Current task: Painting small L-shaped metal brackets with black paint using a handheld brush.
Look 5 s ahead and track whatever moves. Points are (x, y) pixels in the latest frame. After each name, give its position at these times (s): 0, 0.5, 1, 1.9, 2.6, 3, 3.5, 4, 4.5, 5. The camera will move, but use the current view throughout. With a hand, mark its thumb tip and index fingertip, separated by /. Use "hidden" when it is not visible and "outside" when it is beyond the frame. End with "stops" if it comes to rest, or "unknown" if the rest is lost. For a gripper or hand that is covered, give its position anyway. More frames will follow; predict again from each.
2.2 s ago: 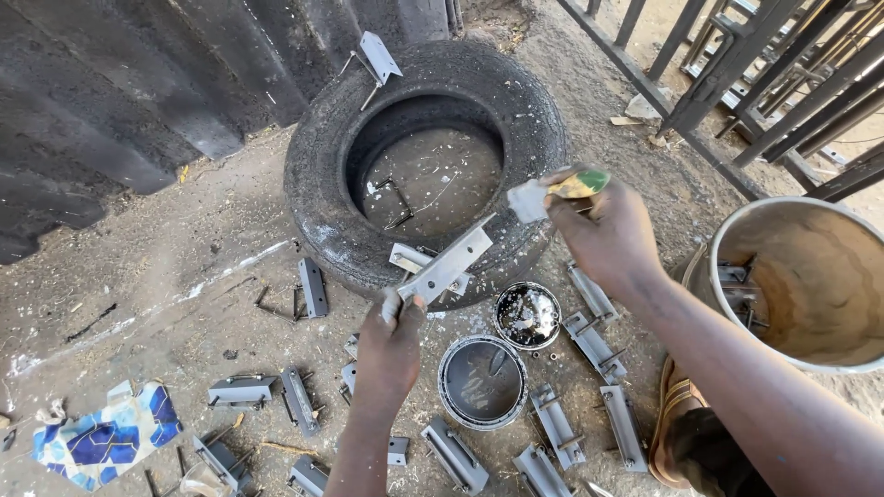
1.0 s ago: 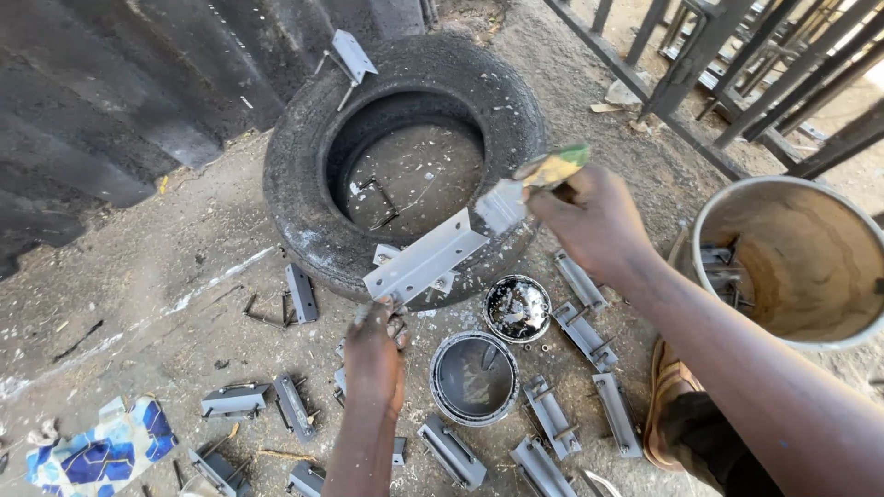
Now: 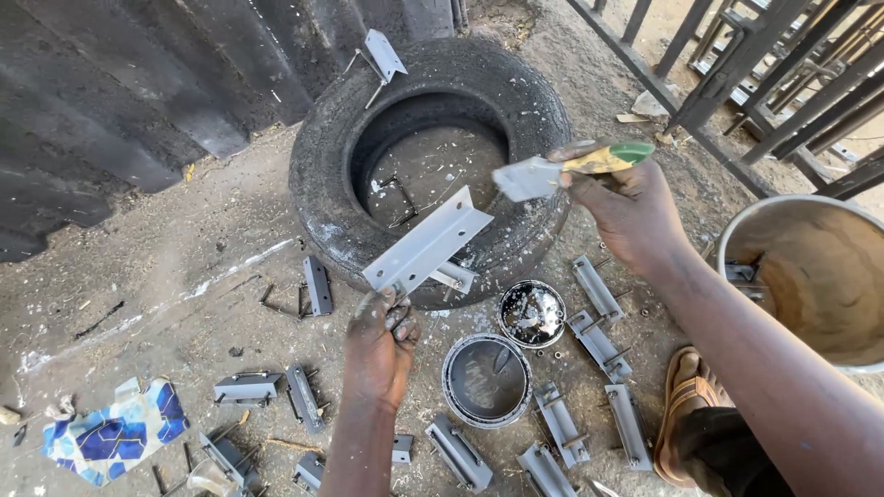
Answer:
paintbrush with green and yellow handle: (569, 168) (549, 193) (508, 265) (527, 208) (503, 243) (505, 240) (506, 259) (503, 299) (559, 218) (511, 291)
grey L-shaped metal bracket: (428, 244) (406, 237) (450, 294) (467, 309) (462, 298) (462, 302) (476, 311) (497, 333) (500, 282) (497, 333)
left hand: (384, 295)/(399, 296) (375, 291)/(378, 294) (426, 308)/(423, 310) (447, 318)/(438, 306) (445, 315)/(437, 308) (445, 314)/(437, 310) (456, 316)/(452, 314) (483, 323)/(469, 307) (418, 296)/(414, 294) (480, 316)/(473, 302)
right hand: (565, 189)/(562, 170) (546, 198)/(539, 184) (496, 275)/(493, 267) (526, 189)/(514, 209) (480, 246)/(477, 237) (482, 239)/(478, 233) (503, 273)/(493, 259) (501, 311)/(503, 303) (534, 247)/(534, 246) (511, 306)/(488, 293)

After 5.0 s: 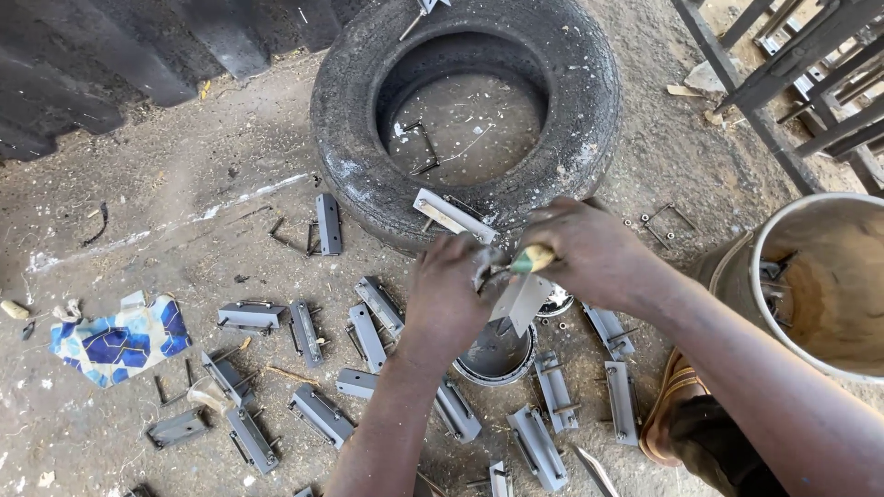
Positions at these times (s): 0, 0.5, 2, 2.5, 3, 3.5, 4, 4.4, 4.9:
paintbrush with green and yellow handle: (541, 257) (525, 295) (535, 205) (628, 167) (530, 238) (750, 157) (683, 242) (655, 253) (670, 202)
grey L-shaped metal bracket: (521, 298) (530, 323) (466, 214) (467, 226) (499, 280) (437, 246) (463, 259) (466, 296) (462, 253)
U-shaped two-bolt metal clamp: (668, 221) (668, 221) (668, 221) (668, 221) (668, 221) (668, 221) (668, 221) (658, 194) (649, 158)
left hand: (506, 278)/(499, 263) (506, 319)/(505, 307) (427, 237)/(430, 239) (411, 238)/(416, 240) (472, 282)/(468, 280) (408, 257)/(408, 254) (415, 264)/(416, 286) (403, 307)/(408, 310) (419, 274)/(434, 286)
right hand: (540, 272)/(517, 256) (542, 292)/(523, 291) (536, 199)/(528, 192) (605, 162)/(600, 165) (518, 262)/(520, 249) (709, 128)/(706, 146) (676, 237)/(676, 230) (649, 231)/(660, 238) (664, 180)/(668, 178)

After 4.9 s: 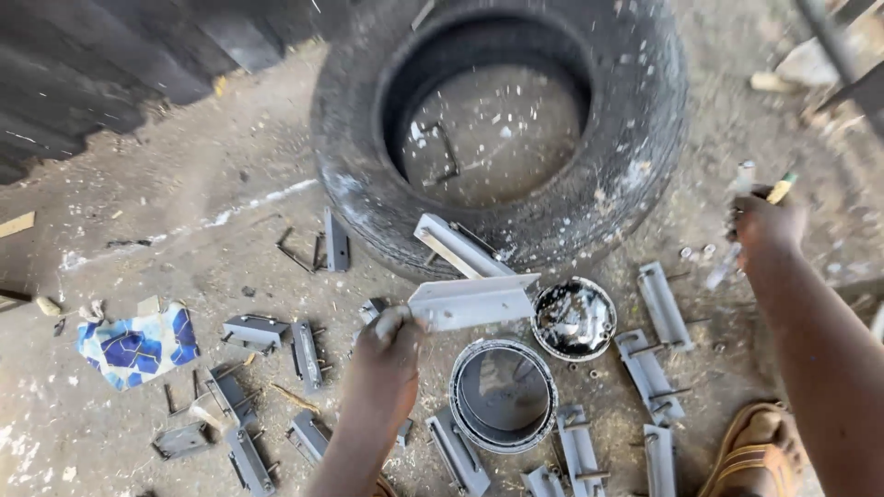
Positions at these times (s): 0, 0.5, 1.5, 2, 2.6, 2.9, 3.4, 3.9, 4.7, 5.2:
paintbrush with green and yellow handle: (753, 228) (814, 383) (652, 345) (617, 354) (658, 310) (687, 319) (659, 334) (629, 322) (633, 312) (623, 325)
grey L-shaped metal bracket: (472, 302) (484, 299) (496, 291) (464, 295) (413, 225) (420, 221) (453, 214) (445, 210) (444, 212) (451, 223)
U-shaped two-bolt metal clamp: (740, 207) hidden (556, 465) outside hidden (670, 318) (606, 269) (555, 303) (569, 294) (561, 305)
left hand: (418, 327)/(435, 342) (421, 318)/(406, 271) (438, 329)/(467, 331) (436, 336)/(452, 343) (428, 317)/(420, 323) (458, 318)/(436, 334) (471, 316)/(454, 346) (465, 309)/(444, 345) (464, 317)/(451, 346) (468, 325)/(455, 353)
right hand: (746, 200)/(753, 197) (760, 300)/(738, 300) (583, 334)/(608, 337) (550, 281)/(548, 300) (588, 259)/(592, 287) (609, 260)/(575, 239) (616, 254)/(579, 247) (585, 260)/(541, 250) (597, 232)/(542, 201) (592, 262)/(534, 172)

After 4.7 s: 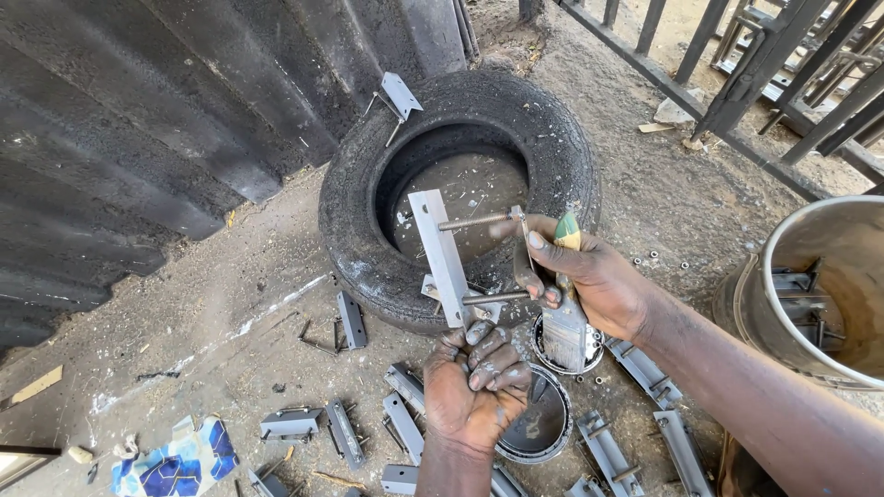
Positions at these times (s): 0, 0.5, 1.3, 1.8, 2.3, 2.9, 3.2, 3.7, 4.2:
paintbrush with green and yellow handle: (565, 283) (559, 289) (558, 286) (564, 276) (559, 285) (576, 302) (585, 314) (572, 329) (578, 326)
grey L-shaped metal bracket: (441, 258) (447, 264) (442, 263) (445, 259) (461, 257) (482, 251) (489, 250) (479, 258) (502, 252)
U-shaped two-bolt metal clamp: (506, 255) (508, 264) (510, 262) (517, 262) (514, 263) (527, 268) (527, 263) (457, 271) (492, 260)
left hand: (471, 325)/(466, 345) (474, 330)/(470, 350) (468, 334)/(466, 356) (471, 337)/(473, 357) (478, 333)/(478, 359) (479, 326)/(482, 355) (492, 321)/(492, 347) (487, 327)/(498, 346) (493, 325)/(495, 338)
right hand: (530, 242)/(497, 235) (528, 256)/(488, 219) (531, 242)/(490, 218) (535, 242)/(495, 217) (533, 238)/(503, 215) (543, 233)/(539, 228) (551, 256)/(546, 247) (535, 283)/(515, 257) (528, 270)/(540, 265)

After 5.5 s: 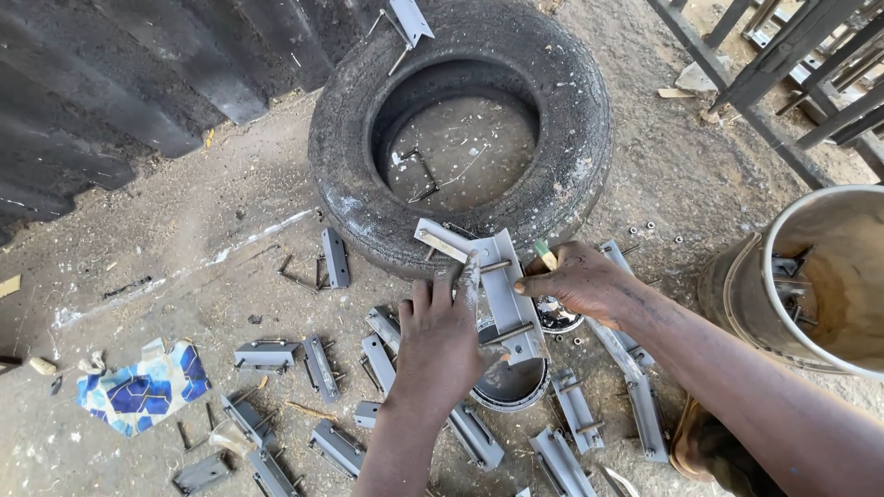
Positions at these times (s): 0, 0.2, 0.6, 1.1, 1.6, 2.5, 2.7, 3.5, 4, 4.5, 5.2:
paintbrush with green and yellow handle: (583, 304) (582, 306) (556, 299) (507, 340) (495, 346) (529, 304) (512, 314) (505, 295) (519, 279) (591, 204) (625, 247)
grey L-shaped metal bracket: (507, 297) (508, 304) (433, 308) (370, 289) (368, 289) (408, 296) (420, 297) (411, 287) (417, 276) (438, 277) (404, 274)
U-shaped two-bolt metal clamp: (500, 301) (503, 308) (426, 314) (365, 296) (366, 297) hidden hidden (415, 296) (420, 285) (423, 284) (381, 269)
left hand: (503, 363)/(467, 279) (502, 368)/(468, 297) (446, 340)/(401, 304) (387, 321)/(331, 285) (391, 323)/(331, 287) (434, 314)/(383, 296) (441, 319)/(390, 297) (441, 310)/(383, 291) (460, 301)/(390, 285) (447, 330)/(375, 262) (397, 323)/(333, 256)
right hand: (514, 289)/(526, 282) (515, 294)/(522, 283) (521, 265)/(527, 281) (515, 351)/(521, 348) (489, 354)/(495, 344) (533, 317)/(524, 302) (515, 326)/(504, 312) (523, 317)/(508, 301) (531, 301)/(514, 283) (601, 217)/(579, 193) (627, 254)/(602, 237)

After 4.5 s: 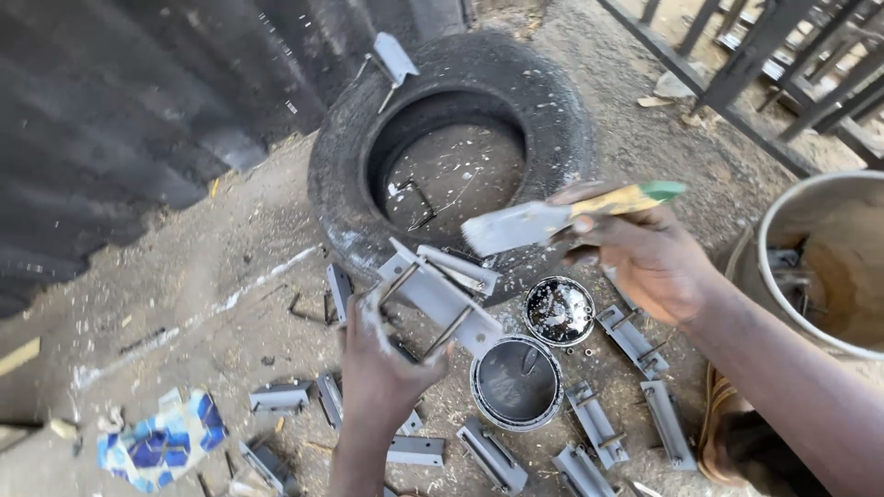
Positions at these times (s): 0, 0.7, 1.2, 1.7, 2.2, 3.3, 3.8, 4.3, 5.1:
paintbrush with green and yellow handle: (573, 214) (604, 252) (593, 254) (553, 275) (564, 271) (609, 212) (587, 235) (594, 243) (573, 233)
grey L-shaped metal bracket: (439, 298) (406, 298) (401, 316) (412, 301) (424, 309) (501, 327) (513, 338) (512, 325) (557, 350)
U-shaped two-bolt metal clamp: (425, 306) (383, 295) (382, 306) (398, 307) (412, 309) (500, 330) (513, 339) (508, 333) (558, 358)
left hand: (452, 350)/(377, 290) (402, 346)/(336, 288) (400, 353)/(332, 292) (423, 357)/(349, 287) (430, 356)/(361, 287) (522, 395)/(425, 305) (533, 405)/(461, 309) (543, 405)/(478, 324) (573, 436)/(537, 332)
right hand: (584, 225)/(561, 205) (607, 258)/(582, 244) (603, 270)/(576, 261) (568, 272)/(541, 269) (565, 276)/(545, 275) (602, 220)/(582, 213) (584, 240)/(565, 223) (587, 248)/(566, 241) (571, 249)/(556, 240)

